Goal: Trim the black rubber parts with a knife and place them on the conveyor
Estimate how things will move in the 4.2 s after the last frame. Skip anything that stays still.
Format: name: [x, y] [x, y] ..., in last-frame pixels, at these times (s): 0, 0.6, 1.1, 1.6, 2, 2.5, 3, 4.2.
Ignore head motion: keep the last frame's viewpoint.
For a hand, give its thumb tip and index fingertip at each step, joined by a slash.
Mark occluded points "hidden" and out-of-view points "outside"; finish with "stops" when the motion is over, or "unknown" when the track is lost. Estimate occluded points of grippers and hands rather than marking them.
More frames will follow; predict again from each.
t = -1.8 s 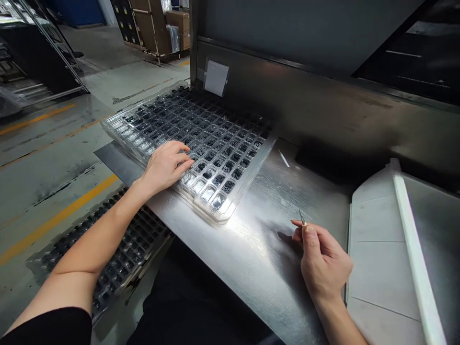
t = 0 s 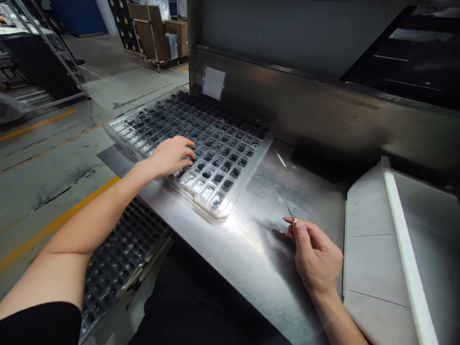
small utility knife: [293, 218] [291, 219] [289, 219] [288, 220] [288, 219] [287, 219] [285, 220] [283, 220]
left hand: [192, 162]/[193, 161] [194, 157]/[193, 161] [194, 153]/[192, 154] [191, 156]/[194, 159] [188, 160]/[194, 162] [183, 165]/[191, 166] stops

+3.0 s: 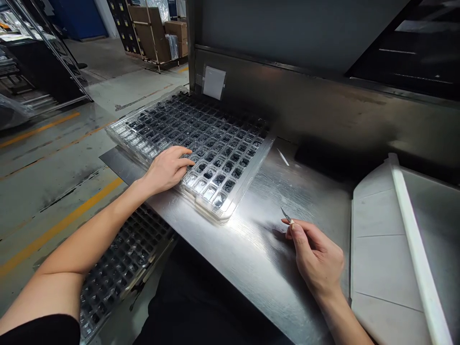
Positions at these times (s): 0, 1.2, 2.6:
small utility knife: [289, 220] [287, 220] [281, 215]
right hand: [291, 224]/[284, 226] [291, 225]/[283, 227] [274, 209]/[274, 213]

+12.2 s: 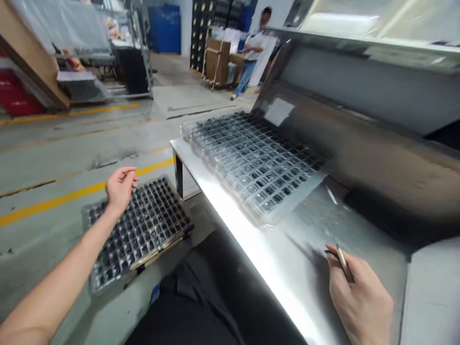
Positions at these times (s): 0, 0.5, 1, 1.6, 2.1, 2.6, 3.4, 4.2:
small utility knife: [343, 261] [449, 290] [374, 262] [374, 275] [396, 280] [421, 283] [426, 286] [432, 287]
small black rubber part: hidden hidden hidden hidden [367, 253] [374, 255] stops
left hand: [133, 176]/[135, 172] [373, 227]/[361, 254] [371, 245]/[351, 255] [390, 269]/[352, 263] [388, 247]/[358, 253] [399, 258]/[372, 257] [386, 256]/[368, 255] [384, 248]/[377, 255]
right hand: [332, 257]/[327, 251] [410, 269]/[406, 256] [371, 261]/[379, 237] [362, 267]/[400, 246] [366, 258]/[364, 252] [386, 262]/[372, 257] [384, 262]/[379, 256] [385, 262]/[379, 255]

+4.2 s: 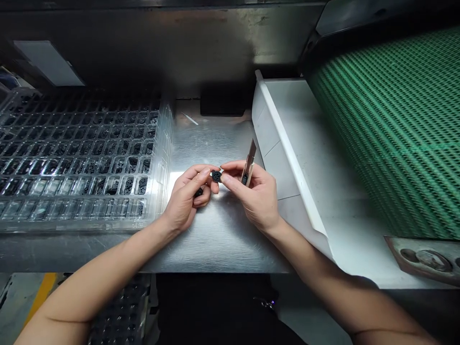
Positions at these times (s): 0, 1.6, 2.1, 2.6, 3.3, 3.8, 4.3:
small utility knife: [249, 166] hidden hidden hidden [230, 179] stops
small black rubber part: [216, 175] [219, 176] [218, 177] [207, 168] stops
left hand: [212, 168]/[219, 171] [222, 190]/[229, 168] [221, 192]/[225, 169] [212, 178]/[212, 164] [216, 175]/[209, 160] stops

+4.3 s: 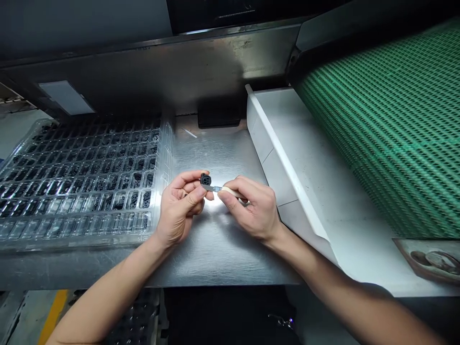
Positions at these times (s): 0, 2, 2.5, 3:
small utility knife: [226, 191] hidden hidden [235, 187]
small black rubber part: [206, 179] hidden [171, 221] hidden

